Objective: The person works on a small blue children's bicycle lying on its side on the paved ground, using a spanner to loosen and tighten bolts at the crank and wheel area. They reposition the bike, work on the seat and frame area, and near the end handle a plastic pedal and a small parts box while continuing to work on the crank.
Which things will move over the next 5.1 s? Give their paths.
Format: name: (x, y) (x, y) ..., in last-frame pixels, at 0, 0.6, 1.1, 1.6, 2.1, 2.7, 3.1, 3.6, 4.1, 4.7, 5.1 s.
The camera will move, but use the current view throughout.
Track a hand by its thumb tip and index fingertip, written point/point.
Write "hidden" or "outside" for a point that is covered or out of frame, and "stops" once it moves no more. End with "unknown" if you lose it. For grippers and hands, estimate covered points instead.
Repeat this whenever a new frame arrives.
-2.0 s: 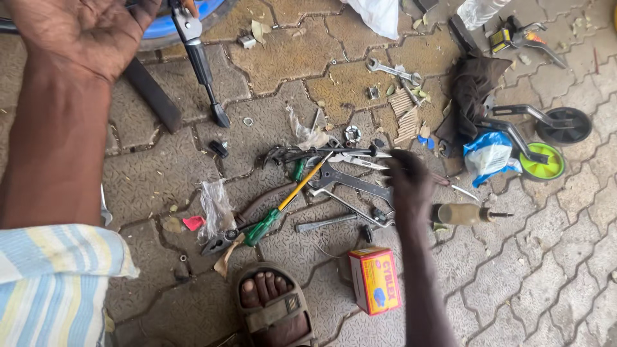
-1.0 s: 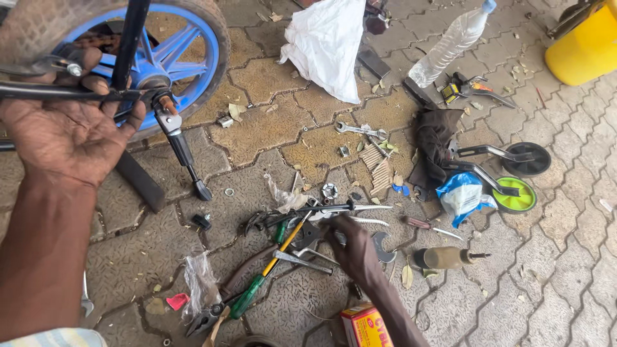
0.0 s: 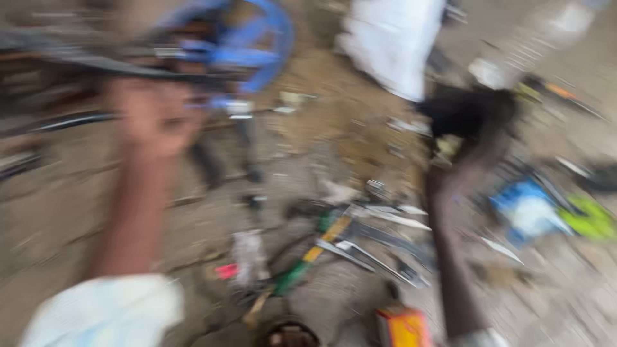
blue children's bicycle: (125, 63) outside (9, 30) (28, 35) (81, 62) outside outside outside outside outside outside
long combination spanner: hidden hidden hidden hidden hidden (238, 233) (247, 130) outside outside (300, 49) (253, 57)
dark cloth rag: (461, 116) (374, 142) stops
left hand: (136, 72)/(157, 70) (154, 22)/(187, 23) (157, 41)/(192, 40) (102, 176)/(119, 176) (19, 110)/(5, 87) (215, 223)/(219, 218) (128, 74)/(150, 68) (148, 84)/(159, 80) (147, 39)/(169, 45) (151, 42)/(183, 33) (156, 43)/(180, 44)
right hand: (442, 135)/(478, 121) (272, 210)/(264, 201) (327, 81)/(332, 65) outside (289, 5)/(326, 19) outside (244, 70)/(245, 18) (223, 25)/outside outside (299, 22)/(268, 35) (245, 64)/(240, 47)

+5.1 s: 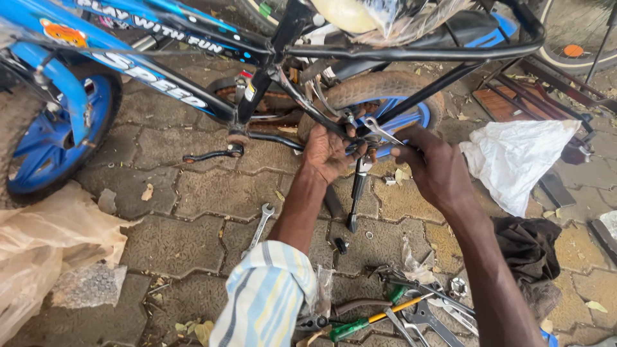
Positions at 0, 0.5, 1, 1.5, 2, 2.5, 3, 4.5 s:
long combination spanner: (405, 147) (411, 95) (403, 135) (419, 107) (417, 109) (415, 121) (400, 136) (401, 131)
left hand: (333, 115)/(347, 120) (333, 114)/(342, 121) (337, 114)/(354, 119) (334, 114)/(347, 128) (336, 117)/(347, 130) (339, 116)/(356, 119) (336, 112)/(361, 114) (337, 114)/(356, 112)
right hand: (397, 149)/(397, 137) (379, 106)/(375, 114) (384, 128)/(391, 127) (389, 119)/(388, 113) (384, 110)/(393, 114) (385, 117)/(392, 121) (377, 128)/(385, 129) (390, 124)/(394, 121)

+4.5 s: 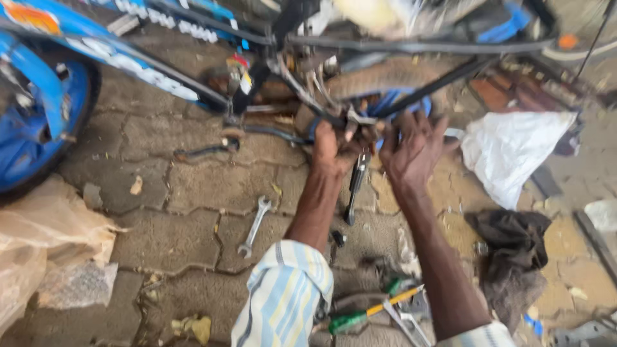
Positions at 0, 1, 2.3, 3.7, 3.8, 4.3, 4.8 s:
long combination spanner: (403, 126) (367, 256) (363, 287) stops
brown oil bottle: hidden hidden outside (436, 168) (438, 166) (447, 188) (464, 235)
left hand: (335, 106)/(356, 104) (354, 107)/(349, 112) (348, 119)/(347, 118) (350, 120)/(354, 116) (349, 120)/(353, 116) (354, 117)/(357, 116) (361, 118)/(362, 119)
right hand: (391, 118)/(395, 115) (362, 252)/(366, 255) outside (414, 174)/(418, 151) (414, 173)/(418, 151) (430, 181)/(434, 172) (434, 222)/(458, 213)

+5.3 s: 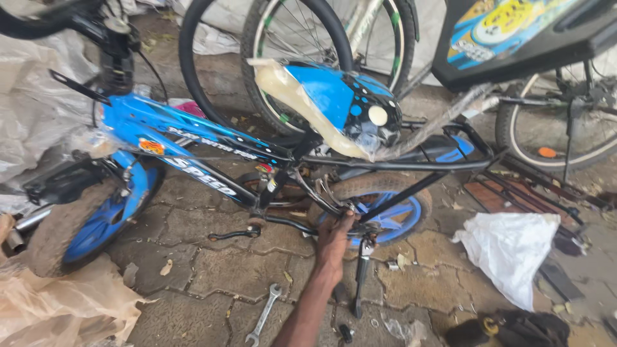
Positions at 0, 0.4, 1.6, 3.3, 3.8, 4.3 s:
left hand: (354, 214)/(356, 215) (341, 214)/(333, 207) (325, 57)/(306, 70) unknown
right hand: (498, 295)/(524, 299) (428, 155)/(433, 148) (402, 171)/(429, 168) outside outside outside

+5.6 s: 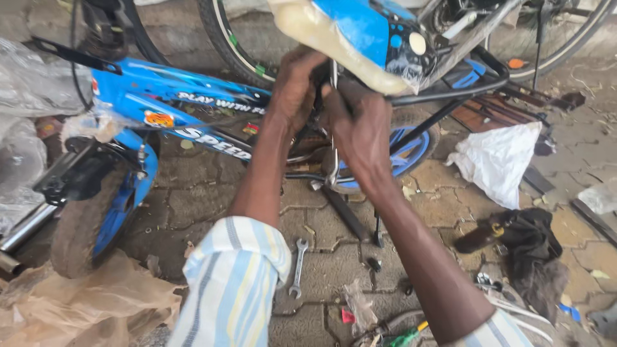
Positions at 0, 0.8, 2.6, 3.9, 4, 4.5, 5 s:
long combination spanner: (334, 125) (332, 121) (321, 188) (335, 109) (336, 110) (335, 107) (331, 108)
right hand: (329, 90)/(327, 107) (333, 83)/(328, 98) (324, 159)/(322, 151) (335, 93)/(336, 98) (337, 84)/(339, 86) (335, 82)/(341, 74) (327, 80)/(333, 92)

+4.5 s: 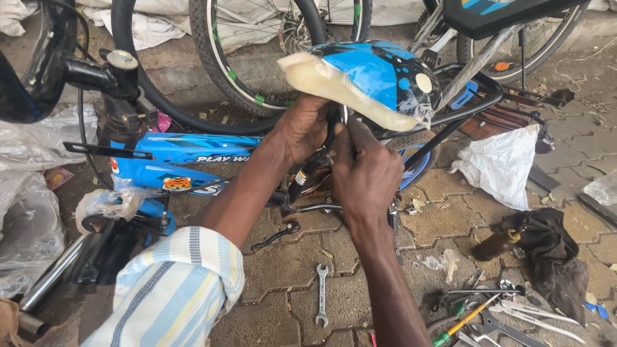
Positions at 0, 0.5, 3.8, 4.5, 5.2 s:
long combination spanner: (345, 149) (341, 150) (344, 147) (326, 139) (338, 145)
right hand: (343, 127)/(348, 117) (335, 125)/(342, 134) (347, 126)/(346, 135) (328, 127)/(331, 130) (338, 125)/(337, 128)

